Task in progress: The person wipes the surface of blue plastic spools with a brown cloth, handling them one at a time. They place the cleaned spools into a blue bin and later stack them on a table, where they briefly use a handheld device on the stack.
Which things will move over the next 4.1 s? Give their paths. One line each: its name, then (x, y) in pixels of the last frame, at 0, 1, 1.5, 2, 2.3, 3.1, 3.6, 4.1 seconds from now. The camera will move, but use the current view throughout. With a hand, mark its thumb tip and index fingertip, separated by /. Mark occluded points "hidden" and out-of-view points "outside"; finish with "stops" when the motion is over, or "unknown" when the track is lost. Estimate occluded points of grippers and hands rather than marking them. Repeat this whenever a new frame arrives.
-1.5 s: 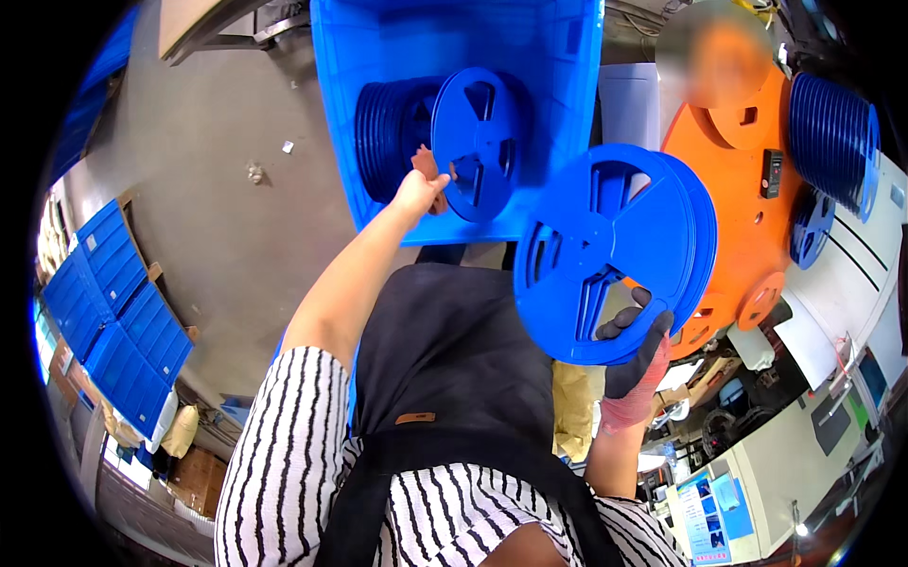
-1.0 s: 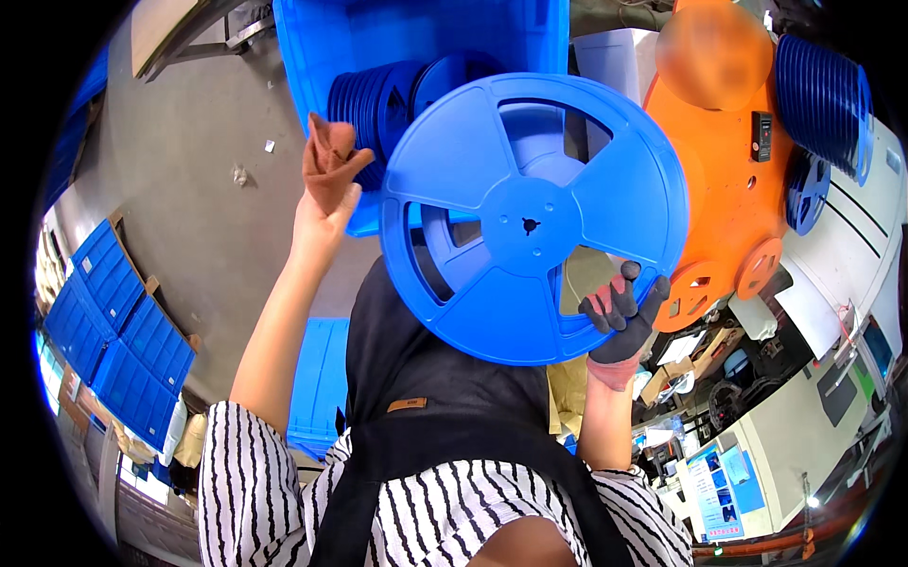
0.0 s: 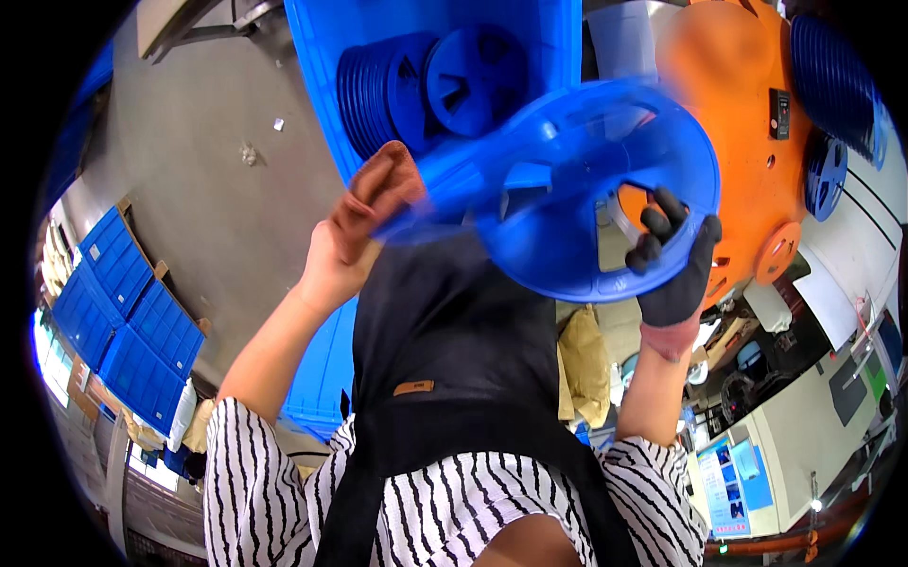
brown cloth: (377, 196) (389, 145) (598, 190) (442, 208) (385, 219) (430, 124) (425, 198) (512, 208)
blue plastic spool: (504, 159) (483, 75) (483, 75) hidden hidden hidden hidden hidden
blue plastic spool: (603, 206) (615, 191) (526, 177) (553, 152) (492, 115) (480, 83) (466, 62) (466, 62)
left hand: (393, 237)/(380, 191) (402, 142)/(402, 134) (566, 218)/(593, 153) (426, 242)/(446, 195) (406, 220)/(414, 192) (449, 136)/(447, 141) (425, 188)/(434, 177) (517, 214)/(511, 193)
right hand: (717, 226)/(664, 196) (713, 297)/(688, 261) (673, 264)/(636, 252) (697, 212)/(664, 202) (717, 210)/(661, 155) (640, 220)/(596, 197) (852, 135)/(855, 123) unknown

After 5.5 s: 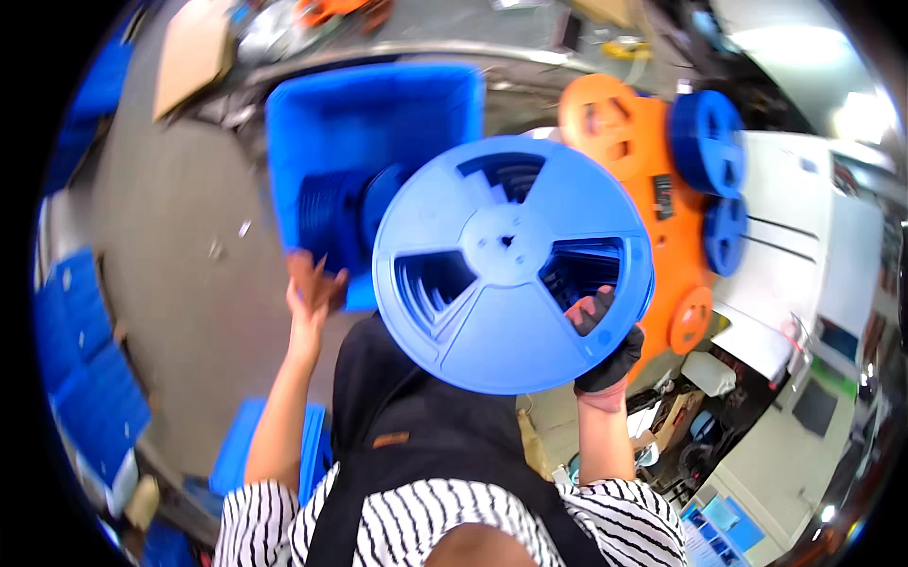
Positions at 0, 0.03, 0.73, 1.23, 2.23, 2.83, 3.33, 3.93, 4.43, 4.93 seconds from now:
brown cloth: (315, 281) (305, 281) (394, 257) (381, 336) (306, 336) (367, 251) (325, 252) (421, 335) (338, 349) (297, 337)
stack of blue spools: (511, 262) (495, 269) (473, 320) (464, 304) (459, 336) (469, 349) (447, 339) (433, 356) (437, 330) (464, 332)
blue plastic spool: (506, 248) (493, 255) (452, 314) (451, 292) (326, 256) (372, 202) (395, 204) (395, 204) (395, 204) hidden
blue plastic spool: hidden hidden hidden hidden (421, 330) (421, 339) (433, 334) (417, 351) (418, 312) (325, 273)
left hand: (332, 296)/(302, 265) (322, 295)/(288, 261) (402, 303)/(405, 267) (365, 378)/(371, 339) (271, 329)/(282, 316) (353, 232)/(357, 225) (320, 274)/(321, 250) (417, 396)/(431, 358) (339, 389)/(351, 369) (271, 351)/(276, 340)
right hand: (634, 328)/(606, 294) (619, 330)/(592, 296) (586, 364)/(545, 351) (574, 333)/(542, 319) (489, 381)/(469, 376) (475, 420)/(460, 408) (547, 389)/(521, 382) (529, 387)/(504, 389) (550, 347)/(496, 320) (499, 355)/(468, 345)

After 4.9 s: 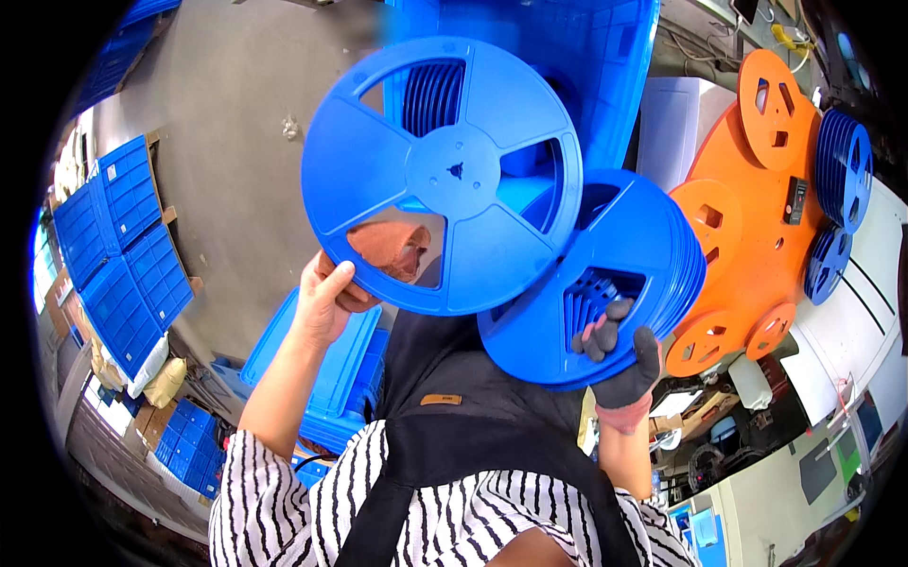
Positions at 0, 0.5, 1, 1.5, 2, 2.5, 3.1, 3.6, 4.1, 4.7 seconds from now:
brown cloth: (389, 249) (450, 164) (446, 159) (561, 209) (451, 194) (485, 274) (437, 278) (398, 238) (473, 157) (540, 229)
stack of blue spools: (596, 281) (585, 294) (594, 283) (566, 288) (571, 287) (583, 268) (612, 254) (592, 280) (594, 297) (556, 279)
blue plastic spool: (451, 173) (495, 113) (529, 111) (529, 111) (529, 111) (529, 111) hidden hidden hidden hidden
blue plastic spool: (582, 269) (564, 282) (585, 275) (564, 283) (570, 286) (577, 252) (479, 190) (449, 154) (542, 132) (542, 132)
blue plastic spool: hidden hidden hidden hidden hidden hidden (594, 240) (573, 268) (576, 288) (554, 277)
left hand: (351, 264)/(358, 249) (434, 166)/(445, 154) (444, 161)/(445, 142) (543, 273)/(558, 233) (447, 235)/(451, 210) (455, 303)/(483, 280) (401, 299)/(406, 288) (366, 247)/(377, 230) (470, 167)/(477, 149) (578, 331)/(617, 291)
right hand: (653, 331)/(619, 308) (632, 363)/(609, 341) (682, 379)/(656, 353) (671, 360)/(657, 369) (688, 377)/(661, 368) (703, 355)/(676, 334) (677, 276)/(634, 245) (650, 336)/(619, 315) (644, 380)/(621, 357) (671, 371)/(649, 368)

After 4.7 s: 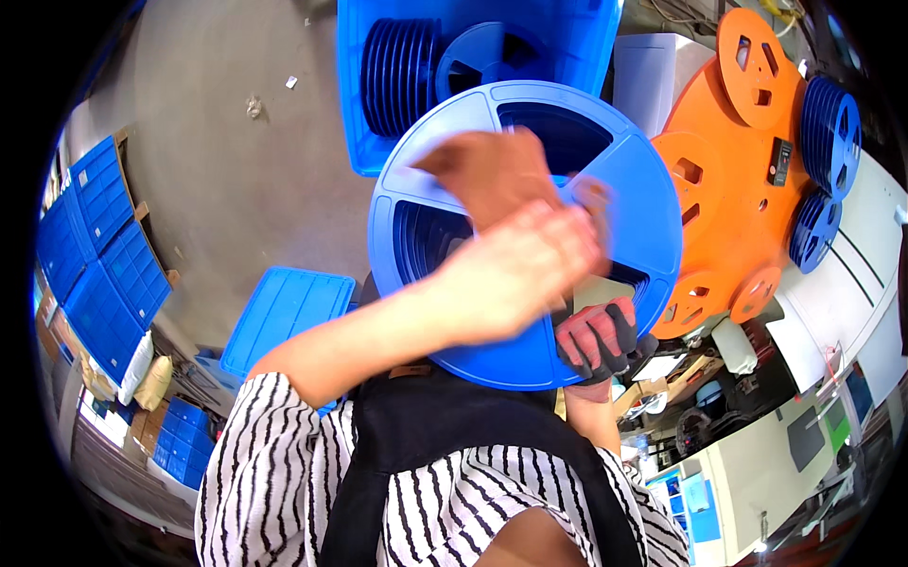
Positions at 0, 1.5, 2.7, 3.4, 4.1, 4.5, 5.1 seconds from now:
brown cloth: (504, 177) (373, 210) (488, 143) (452, 238) (375, 187) (460, 129) (455, 111)
stack of blue spools: (525, 234) (565, 259) (552, 241) (558, 220) (593, 232) (597, 234) (578, 225)
blue plastic spool: (522, 230) (442, 129) (493, 73) (493, 73) hidden hidden hidden
blue plastic spool: hidden (552, 263) (547, 233) (546, 196) (441, 103) (502, 80) (507, 70)
left hand: (550, 288)/(592, 244) (333, 210)/(352, 189) (493, 201)/(500, 169) (424, 275)/(438, 260) (343, 188)/(350, 157) (445, 122)/(451, 106) (447, 164)/(458, 123)
right hand: (655, 333)/(630, 329) (623, 294)/(601, 269) (672, 348)/(646, 329) (697, 260)/(654, 202) (629, 289)/(619, 246) (645, 294)/(621, 260) (683, 316)/(663, 277)

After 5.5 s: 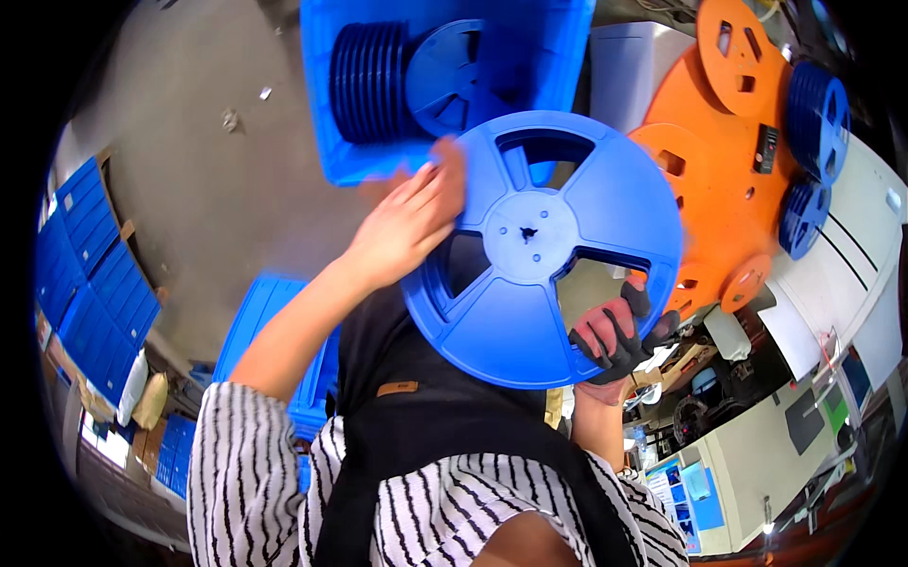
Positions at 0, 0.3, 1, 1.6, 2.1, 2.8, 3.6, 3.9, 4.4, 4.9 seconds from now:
brown cloth: (443, 177) (432, 247) (344, 224) (377, 150) (349, 143) (409, 202) (349, 239) (360, 200) (350, 97) (448, 135)
stack of blue spools: (539, 247) (542, 215) (575, 244) (573, 237) (571, 229) (554, 222) hidden hidden hidden hidden
blue plastic spool: (529, 235) (539, 195) (334, 102) (419, 71) (475, 47) (475, 47) (475, 47) hidden hidden hidden
blue plastic spool: hidden hidden (559, 235) (556, 227) (575, 233) (548, 219) (413, 142) (412, 115) (453, 43) (453, 43)
blue plastic spool: hidden hidden hidden hidden hidden hidden (598, 222) (598, 210) (581, 193) (521, 192)
left hand: (441, 235)/(452, 188) (406, 271)/(432, 252) (316, 232)/(328, 201) (365, 149)/(369, 128) (346, 147)/(346, 132) (397, 263)/(415, 216) (317, 229)/(324, 200) (340, 185)/(345, 165) (358, 123)/(357, 102) (446, 198)/(465, 138)
right hand: (677, 317)/(640, 273) (700, 277)/(666, 235) (641, 295)/(618, 251) (666, 313)/(627, 266) (693, 331)/(676, 302) (693, 312)/(671, 278) (619, 290)/(603, 253) (629, 292)/(614, 270) (660, 304)/(652, 294) (626, 296)/(623, 267)

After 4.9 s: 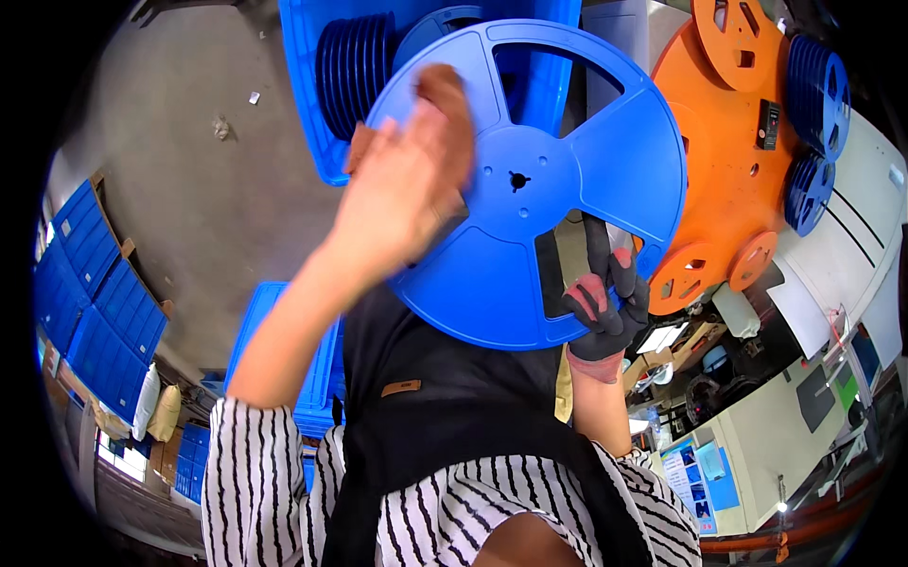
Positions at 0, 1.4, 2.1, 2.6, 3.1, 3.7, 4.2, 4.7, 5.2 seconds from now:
brown cloth: (440, 128) (418, 124) (409, 114) (413, 107) (433, 94) (458, 78) (458, 119) (459, 169) (564, 166)
blue plastic spool: (521, 181) (459, 69) (475, 76) (464, 69) hidden hidden hidden hidden hidden
row of blue spools: (352, 74) (352, 74) (352, 74) (352, 74) (352, 74) (415, 54) (457, 61) (422, 76) (422, 76)
left hand: (443, 192)/(458, 129) (395, 125)/(395, 113) (420, 111)/(410, 111) (425, 107)/(404, 98) (431, 69)/(414, 63) (446, 68)/(437, 69) (496, 111)/(482, 104) (469, 181)/(462, 152) (565, 170)/(560, 153)
right hand: (636, 283)/(631, 252) (593, 100)/(568, 84) (458, 12)/(420, 16) (436, 42)/(425, 33) (455, 75)/(436, 63) (467, 2)/outside (418, 82)/(400, 60) (516, 88)/(517, 47) (821, 69)/(837, 89)

